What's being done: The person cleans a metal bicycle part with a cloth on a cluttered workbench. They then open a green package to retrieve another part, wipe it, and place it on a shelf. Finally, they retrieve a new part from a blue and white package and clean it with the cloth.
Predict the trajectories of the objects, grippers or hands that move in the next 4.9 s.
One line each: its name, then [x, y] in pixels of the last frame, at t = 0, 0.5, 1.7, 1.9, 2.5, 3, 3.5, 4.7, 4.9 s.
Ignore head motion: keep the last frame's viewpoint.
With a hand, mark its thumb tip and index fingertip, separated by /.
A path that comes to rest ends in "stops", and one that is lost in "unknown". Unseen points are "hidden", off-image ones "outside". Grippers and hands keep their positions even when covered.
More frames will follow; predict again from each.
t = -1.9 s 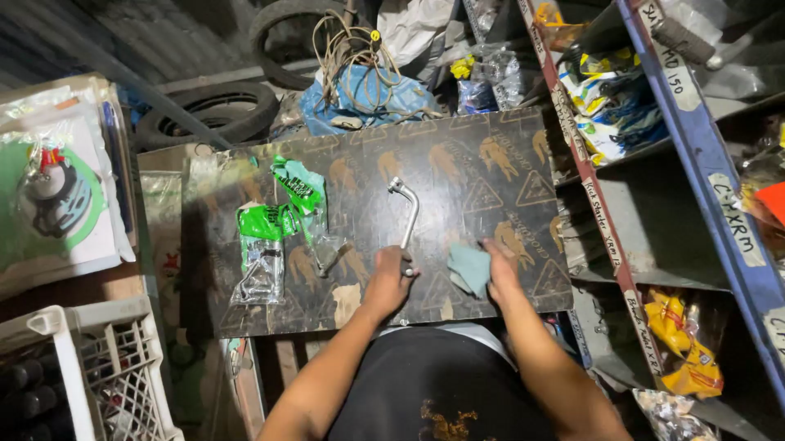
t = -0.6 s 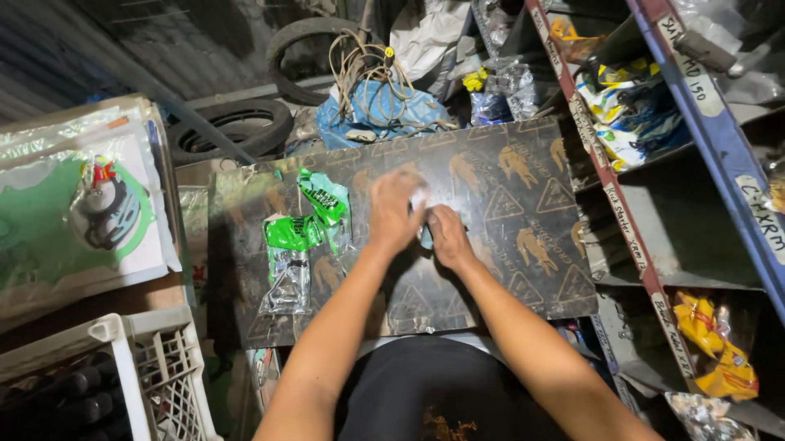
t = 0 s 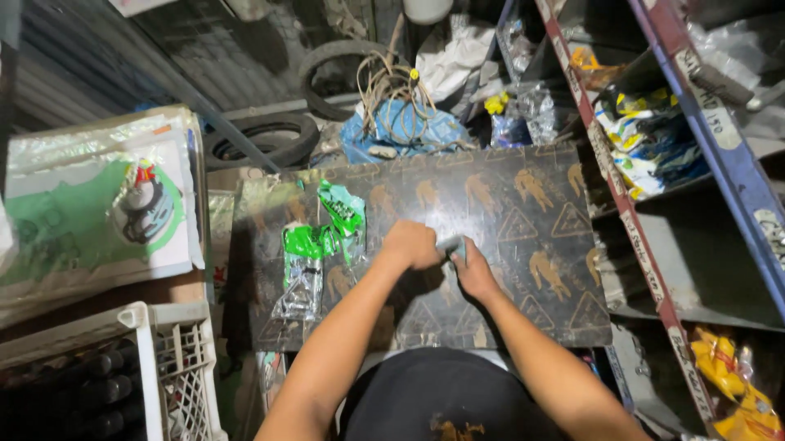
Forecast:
chrome kick starter lever with black grip: [444, 246] [442, 259] [417, 233] [401, 221] [420, 228] [438, 219] [411, 242] [423, 248] [426, 254]
light blue-green cloth: [456, 249] [471, 273] [461, 261] [453, 250] [461, 251] [418, 242] [427, 252] [446, 244] [451, 247]
left hand: [436, 255]/[422, 249] [415, 262]/[411, 270] [384, 252]/[372, 248] [361, 241]/[370, 258] [376, 248]/[375, 268] [400, 234]/[407, 255] [395, 234]/[402, 257] [423, 255]/[420, 269] [428, 258]/[421, 280]
right hand: [451, 256]/[454, 236] [468, 263]/[471, 271] [474, 246]/[473, 244] [474, 239]/[480, 226] [478, 222]/[474, 243] [421, 235]/[412, 235] [433, 229]/[429, 249] [449, 265]/[460, 241] [436, 266]/[463, 268]

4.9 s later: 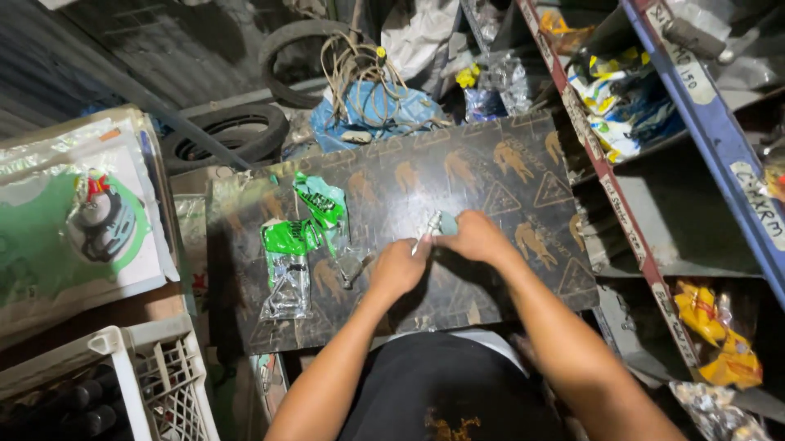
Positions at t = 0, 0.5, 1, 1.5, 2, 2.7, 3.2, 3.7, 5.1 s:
chrome kick starter lever with black grip: [423, 234] [449, 232] [451, 238] [450, 245] [361, 263] [294, 276] [306, 277] [292, 280] [292, 280]
light blue-green cloth: [448, 224] [472, 263] [474, 232] [490, 274] [400, 293] [355, 283] [333, 278] [388, 262] [501, 247]
green and clear kick starter bag: [328, 220] [328, 220] [328, 220] [328, 220] [328, 220] [328, 220] [328, 220] [362, 214] [432, 234]
left hand: [427, 237]/[421, 260] [446, 223]/[437, 249] [460, 233]/[442, 260] [460, 244]/[436, 261] [346, 238]/[358, 262] [301, 287]/[296, 279] [309, 286]/[306, 282] [357, 269]/[351, 264] [364, 237]/[354, 232]
right hand: [434, 245]/[461, 244] [484, 204]/[471, 247] [468, 202]/[481, 237] [466, 220]/[493, 256] [369, 288]/[383, 296] [306, 309]/[323, 298] [334, 289]/[328, 271] [378, 267]/[386, 256] [487, 220]/[493, 227]

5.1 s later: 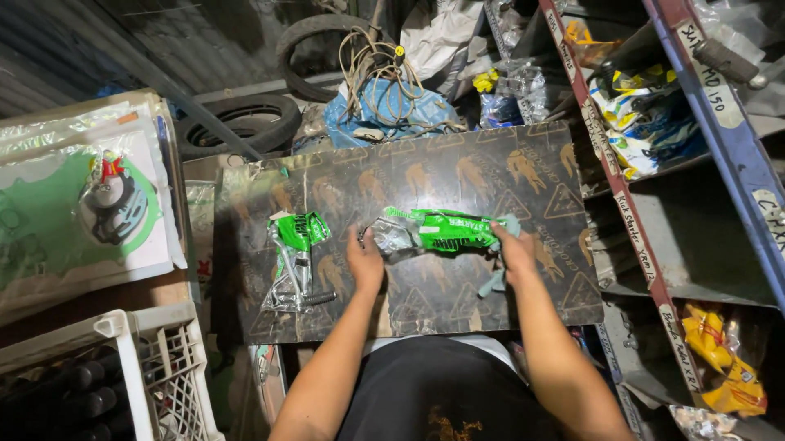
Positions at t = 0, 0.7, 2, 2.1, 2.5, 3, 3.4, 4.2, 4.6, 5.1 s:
light blue-green cloth: [504, 251] [538, 224] [457, 225] [425, 238] [468, 234] [535, 226] [442, 242] [460, 247] [442, 244] [541, 211]
green and clear kick starter bag: [437, 233] [452, 242] [491, 242] [487, 242] [485, 247] [480, 244] [478, 241] [489, 235] [485, 239] [478, 242]
left hand: [369, 231]/[359, 225] [370, 228]/[372, 248] [420, 280]/[417, 247] [417, 280]/[411, 255] [409, 279]/[413, 252] [409, 280]/[413, 253] [411, 278]/[413, 258] [412, 280]/[413, 261] [410, 276]/[410, 256] [406, 277]/[407, 256]
right hand: [492, 222]/[498, 231] [530, 220]/[532, 227] [445, 232]/[471, 215] [425, 261]/[426, 230] [467, 268]/[473, 234] [503, 246]/[524, 224] [436, 266]/[443, 238] [478, 254]/[475, 241] [444, 264]/[435, 241] [522, 227]/[539, 206]

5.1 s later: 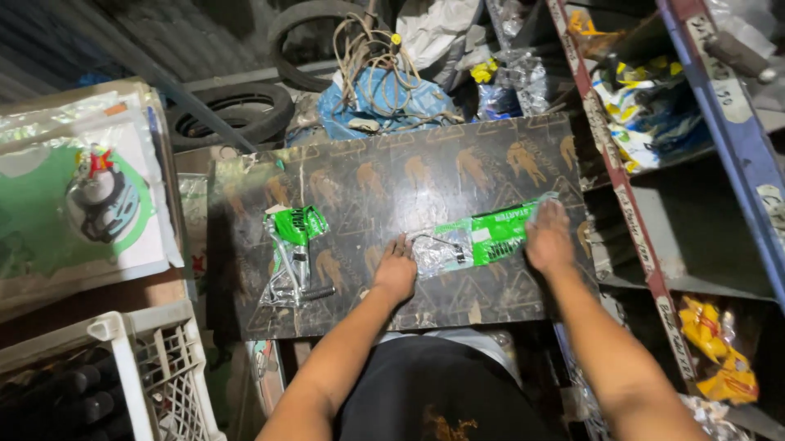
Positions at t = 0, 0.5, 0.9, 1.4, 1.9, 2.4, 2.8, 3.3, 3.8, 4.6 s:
light blue-green cloth: [546, 208] [474, 241] [528, 220] [516, 222] [473, 287] [471, 228] [478, 219] [488, 207] [527, 195] [470, 235]
green and clear kick starter bag: [482, 239] [492, 236] [475, 240] [493, 192] [484, 209] [495, 234] [494, 228] [484, 231] [491, 235] [494, 235]
left hand: [409, 275]/[409, 253] [412, 276]/[413, 256] [409, 254]/[400, 236] [414, 222]/[406, 220] [420, 264]/[420, 258] [416, 292]/[429, 278] [419, 295]/[423, 276] [436, 286]/[427, 259] [431, 284]/[428, 271] [425, 270]/[424, 270]
right hand: [526, 224]/[544, 204] [474, 262]/[467, 243] [534, 232]/[528, 214] [526, 239]/[524, 226] [482, 282]/[474, 279] [467, 260]/[464, 241] [426, 275]/[422, 275] [481, 237]/[490, 222] [509, 224]/[528, 201] [468, 258]/[471, 244]

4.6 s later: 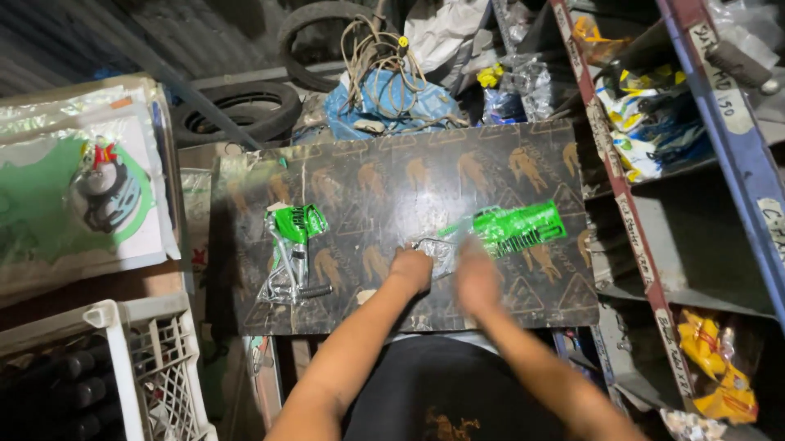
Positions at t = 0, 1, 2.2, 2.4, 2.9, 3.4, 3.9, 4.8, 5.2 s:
chrome kick starter lever with black grip: [288, 263] [288, 263] [288, 263] [288, 263] hidden hidden hidden [317, 250] [317, 157]
light blue-green cloth: [465, 235] [538, 200] [470, 232] stops
green and clear kick starter bag: [491, 236] [482, 228] [350, 231] [315, 239] [269, 246] [283, 259] [303, 236] [302, 272] [264, 226]
left hand: [421, 271]/[421, 270] [417, 281]/[426, 265] [343, 259]/[344, 242] [315, 254]/[308, 262] [275, 268]/[264, 264] [273, 253]/[266, 243] [279, 247]/[279, 236] [278, 261]/[283, 252] [254, 247]/[248, 230]
right hand: [464, 259]/[467, 245] [522, 224]/[542, 203] [405, 239]/[406, 240] [362, 275]/[354, 259] [337, 284]/[330, 261] [321, 275]/[318, 258] [329, 233]/[332, 229] [325, 245]/[322, 250] [377, 153]/[358, 168]

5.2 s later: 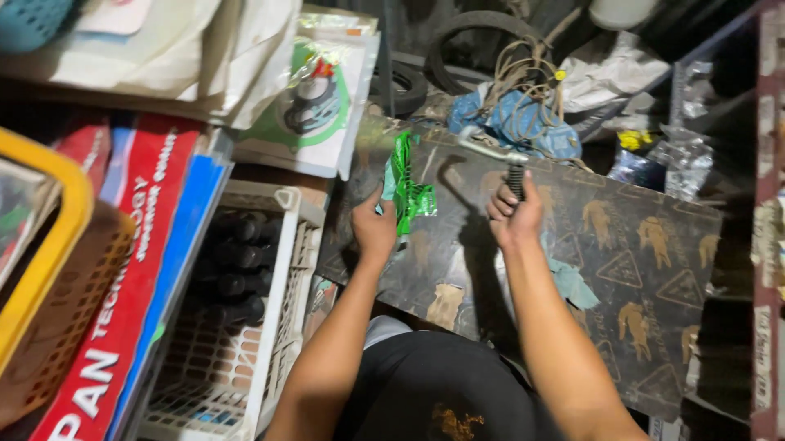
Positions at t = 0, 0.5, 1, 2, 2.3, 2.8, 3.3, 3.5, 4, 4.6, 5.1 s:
chrome kick starter lever with black grip: [491, 151] [525, 191] [538, 197] [501, 206] [493, 215] [514, 207] [516, 208] [525, 218] [531, 222] [531, 215] [516, 215]
green and clear kick starter bag: [400, 190] [454, 177] [498, 161] [457, 209] [455, 209] [485, 188] [497, 171] [500, 191] [503, 208] [491, 205] [477, 190]
left hand: [384, 204]/[385, 188] [439, 187]/[443, 185] [479, 172]/[483, 153] [461, 183]/[455, 175] [465, 185]/[457, 182] [478, 160]/[484, 164] [486, 153]/[485, 161] [492, 167]/[496, 174] [508, 191]/[502, 196] [497, 208]/[492, 194] [472, 168]/[471, 182]
right hand: [533, 170]/[509, 176] [591, 213]/[559, 223] [589, 214]/[561, 226] [541, 213]/[528, 219] [531, 218]/[516, 227] [522, 210]/[505, 223] [520, 216]/[509, 232] [521, 204]/[510, 226] [511, 230]/[510, 219] [556, 206]/[545, 209] [539, 214]/[524, 206]

